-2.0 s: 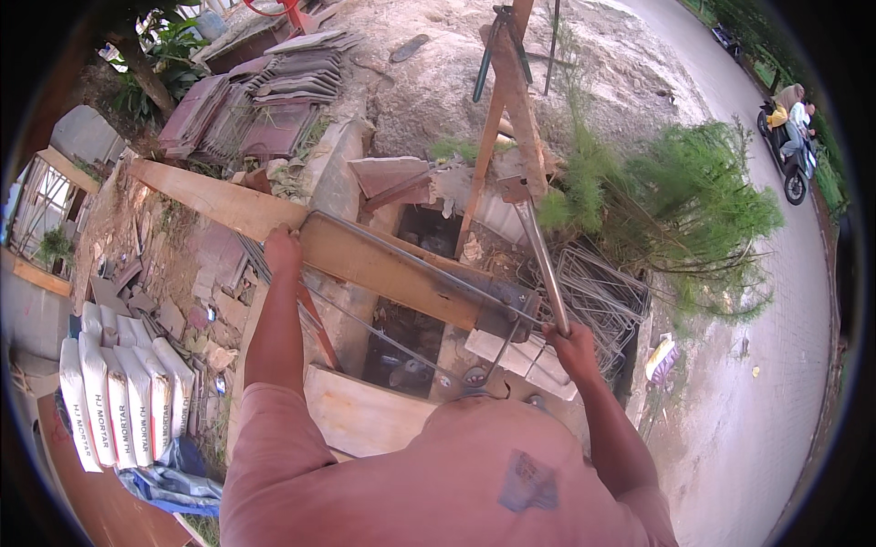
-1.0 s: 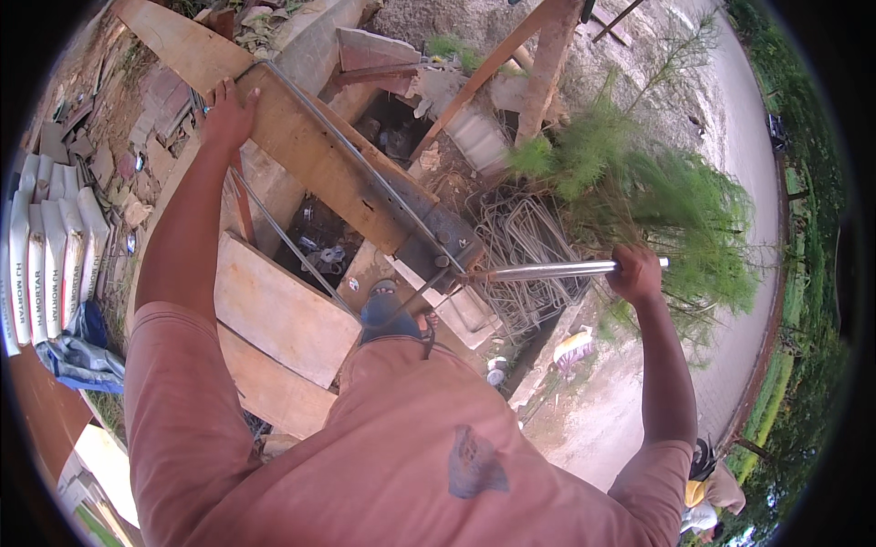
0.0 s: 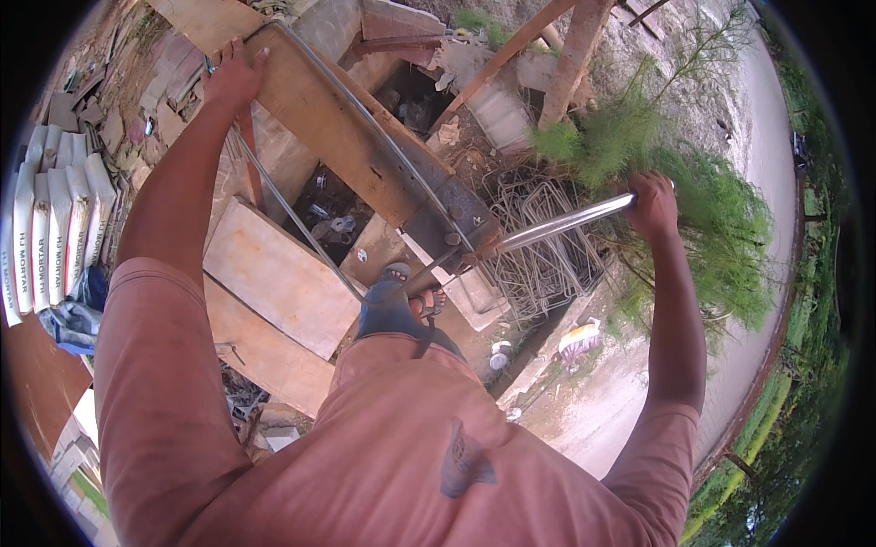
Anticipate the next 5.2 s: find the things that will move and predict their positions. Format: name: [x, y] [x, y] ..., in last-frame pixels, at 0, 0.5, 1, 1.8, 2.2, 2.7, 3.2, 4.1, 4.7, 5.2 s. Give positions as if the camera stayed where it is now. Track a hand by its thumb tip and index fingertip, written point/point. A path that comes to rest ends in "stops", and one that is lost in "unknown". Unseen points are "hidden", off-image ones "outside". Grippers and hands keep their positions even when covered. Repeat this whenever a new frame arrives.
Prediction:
shiny metal bending lever: [568, 220] [544, 246] [459, 314] [549, 265] [547, 300] [537, 295] [506, 291] [493, 300] [495, 295] [572, 249]
rebar bent into a rectangular stirrup: [372, 123] [370, 98] [359, 74] [361, 118] [336, 316] [326, 283] [309, 275] [335, 308] [334, 307] [342, 313]
left hand: [264, 53]/[235, 37] [264, 38]/[235, 27] [263, 29]/[242, 17] [328, 263]/[328, 242] [345, 171]/[315, 190] [344, 153]/[322, 160] [339, 148]/[311, 154] [360, 168]/[338, 185] [359, 162]/[337, 183] [371, 160]/[349, 183]
right hand: [631, 191]/[637, 192] [616, 274]/[614, 270] [474, 400]/[483, 409] [544, 343]/[555, 354] [541, 367]/[548, 372] [536, 366]/[544, 375] [511, 354]/[521, 363] [532, 364]/[551, 371] [524, 360]/[543, 365] [620, 270]/[633, 267]

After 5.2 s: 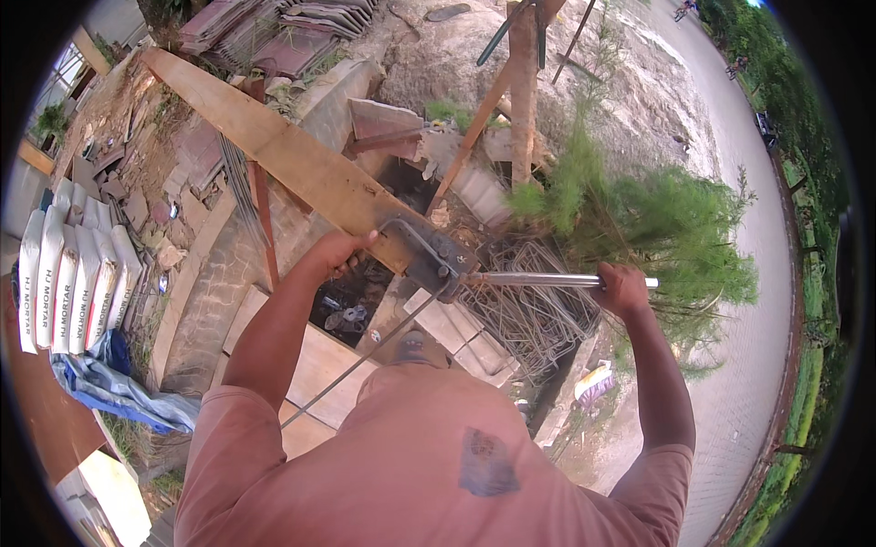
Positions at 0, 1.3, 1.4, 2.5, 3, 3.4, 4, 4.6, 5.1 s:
shiny metal bending lever: [550, 280] [501, 223] [502, 224] [514, 321] [514, 312] [479, 332] [496, 334] [551, 457] [537, 478]
rebar bent into a rectangular stirrup: [363, 360] [337, 325] [322, 339] [326, 369] [348, 358] [348, 358] [371, 358] [437, 410] [521, 359]
left hand: [377, 232]/[362, 252] [269, 304]/[256, 295] [247, 333]/[233, 321] [344, 326]/[328, 295] [548, 377]/[562, 362] [496, 410]/[507, 399] [302, 314]/[301, 322] [408, 390]/[389, 386] [513, 364]/[499, 356]
right hand: [595, 287]/[606, 280] [567, 203]/[570, 198] [572, 204]/[575, 198] [549, 379]/[567, 386] [560, 380]/[575, 384] [501, 422]/[516, 427] [543, 387]/[537, 391] [543, 476]/[542, 478] [524, 503]/[525, 507]

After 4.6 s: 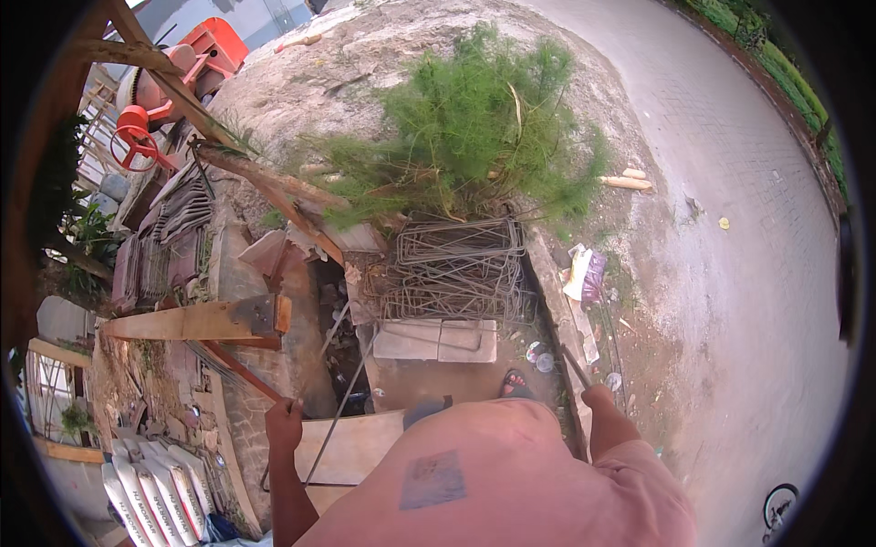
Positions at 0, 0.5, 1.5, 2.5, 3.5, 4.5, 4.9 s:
shiny metal bending lever: [578, 372] [595, 398] [608, 388] [589, 391] [302, 321] [204, 306] [208, 297]
rebar bent into a rectangular stirrup: [342, 403] [428, 322] [425, 324] [445, 323] hidden hidden hidden
left hand: [301, 399]/[297, 405] [413, 331]/[403, 334] [421, 307]/[432, 305] [353, 399]/[337, 398] [382, 500]/[379, 506] [356, 473]/[361, 480] [312, 418]/[313, 423]
right hand: [584, 394]/[590, 395] [600, 430]/[608, 432] [617, 424]/[626, 426] [600, 413]/[608, 413] [363, 362]/[367, 356] [220, 322]/[209, 305] [222, 314]/[214, 298]

